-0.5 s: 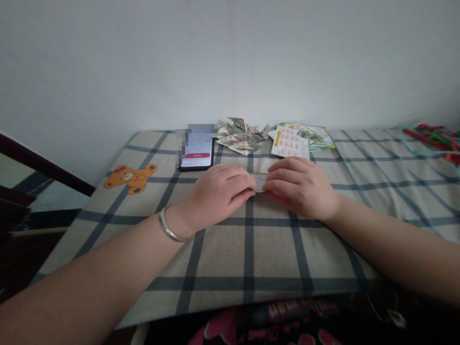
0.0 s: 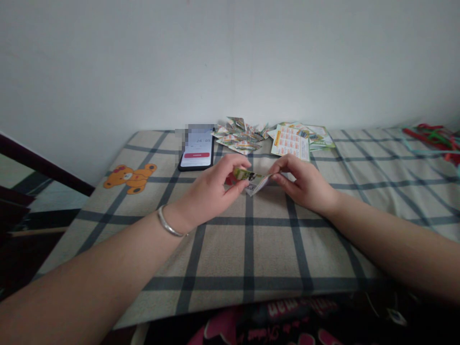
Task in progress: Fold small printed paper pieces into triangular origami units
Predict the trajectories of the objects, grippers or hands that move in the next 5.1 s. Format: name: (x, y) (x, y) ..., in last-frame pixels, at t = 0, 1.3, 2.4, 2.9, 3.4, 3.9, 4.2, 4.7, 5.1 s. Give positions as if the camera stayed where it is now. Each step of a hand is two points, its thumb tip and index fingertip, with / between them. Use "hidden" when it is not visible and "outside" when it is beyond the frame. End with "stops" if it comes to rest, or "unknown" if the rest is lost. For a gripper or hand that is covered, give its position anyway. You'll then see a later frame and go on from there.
small folded printed paper piece: (252, 180) (257, 194) (255, 188) (254, 189) (254, 191) (256, 189) stops
left hand: (244, 183)/(250, 168) (248, 205)/(254, 190) (241, 190)/(245, 183) (241, 191)/(247, 186) (245, 197)/(249, 196) (241, 200)/(253, 206) (241, 199)/(256, 205) stops
right hand: (273, 177)/(273, 176) (273, 183)/(268, 182) (274, 193)/(265, 200) (267, 197)/(260, 201) (267, 200)/(261, 203) (264, 196)/(260, 196) (270, 194)/(262, 196) (262, 186)/(265, 183) (266, 192)/(262, 191)

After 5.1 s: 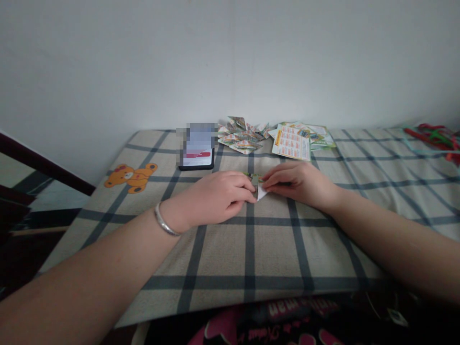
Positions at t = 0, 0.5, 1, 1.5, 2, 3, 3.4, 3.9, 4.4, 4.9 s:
left hand: (243, 199)/(259, 204) (246, 199)/(258, 201) (244, 200)/(258, 200) (245, 200)/(258, 200) (245, 202)/(257, 198) (243, 200)/(256, 199) (243, 199)/(257, 198) (245, 200)/(256, 198) (246, 201)/(254, 196) (245, 201)/(251, 199)

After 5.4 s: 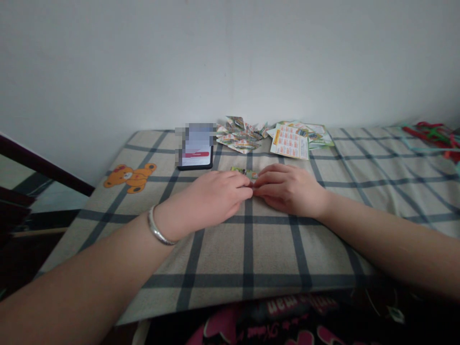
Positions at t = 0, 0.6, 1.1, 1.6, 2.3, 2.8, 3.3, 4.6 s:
left hand: (242, 200)/(246, 198) (239, 201)/(249, 198) (239, 200)/(250, 199) (235, 198)/(251, 199) (239, 191)/(245, 193) (241, 196)/(251, 190) stops
right hand: (260, 198)/(251, 195) (267, 194)/(260, 194) (274, 188)/(268, 190) (279, 184)/(275, 186) (276, 179)/(269, 175) (278, 181)/(263, 173) (270, 184)/(261, 182) (263, 184)/(264, 185)

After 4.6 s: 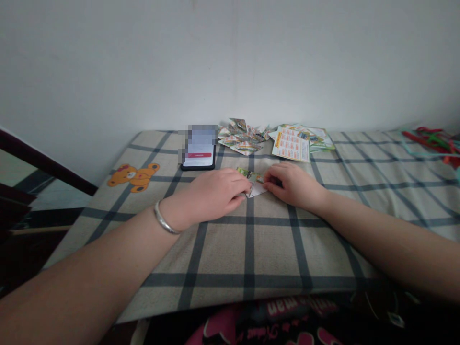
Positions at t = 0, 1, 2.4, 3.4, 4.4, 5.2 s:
small folded printed paper piece: (254, 184) (256, 184) (258, 196) (253, 205) (258, 189) (256, 192)
left hand: (244, 197)/(250, 192) (246, 197)/(251, 193) (242, 191)/(251, 195) (245, 197)/(253, 198) (251, 206)/(252, 200) (252, 202)/(253, 199)
right hand: (266, 185)/(266, 186) (267, 186)/(260, 186) (275, 191)/(254, 184) (267, 199)/(256, 197) (265, 201)/(266, 201) (265, 205)/(260, 200)

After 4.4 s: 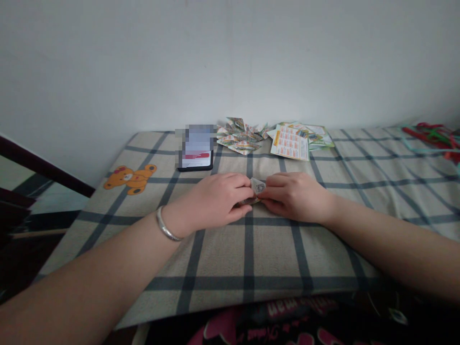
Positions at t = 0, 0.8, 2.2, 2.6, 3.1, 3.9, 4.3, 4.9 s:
left hand: (249, 207)/(250, 201) (250, 204)/(252, 200) (252, 196)/(248, 197) (251, 194)/(246, 195) (249, 194)/(250, 195) (254, 199)/(256, 194) (249, 199)/(254, 198) (244, 198)/(249, 199)
right hand: (264, 202)/(265, 201) (263, 206)/(259, 201) (263, 194)/(263, 194) (263, 190)/(266, 192) (260, 188)/(263, 189) (260, 188)/(261, 187) (263, 197)/(258, 197) (270, 199)/(262, 200)

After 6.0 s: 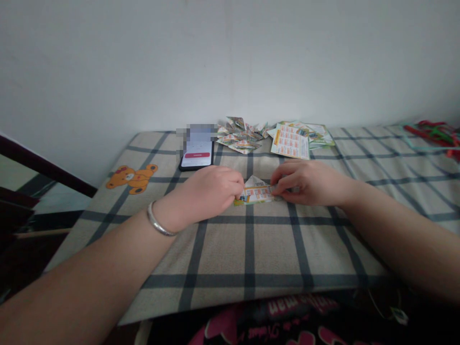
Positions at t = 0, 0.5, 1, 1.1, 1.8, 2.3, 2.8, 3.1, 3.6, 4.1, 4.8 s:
small folded printed paper piece: (255, 193) (255, 193) (256, 193) (256, 193) (257, 192) (257, 192) (254, 191) (254, 189) (253, 184) (251, 183) (258, 184)
left hand: (234, 192)/(238, 197) (233, 191)/(241, 196) (232, 190)/(239, 198) (232, 190)/(240, 198) (237, 191)/(240, 193) (242, 194)/(243, 191) (245, 190)/(252, 173) (244, 190)/(252, 171) (245, 185)/(255, 161) (244, 183)/(258, 169) (247, 188)/(252, 188)
right hand: (282, 195)/(275, 199) (284, 195)/(277, 199) (287, 194)/(281, 199) (287, 194)/(281, 199) (286, 189)/(283, 194) (273, 193)/(270, 187) (272, 187)/(270, 183) (273, 182)/(270, 182) (272, 184)/(268, 183) stops

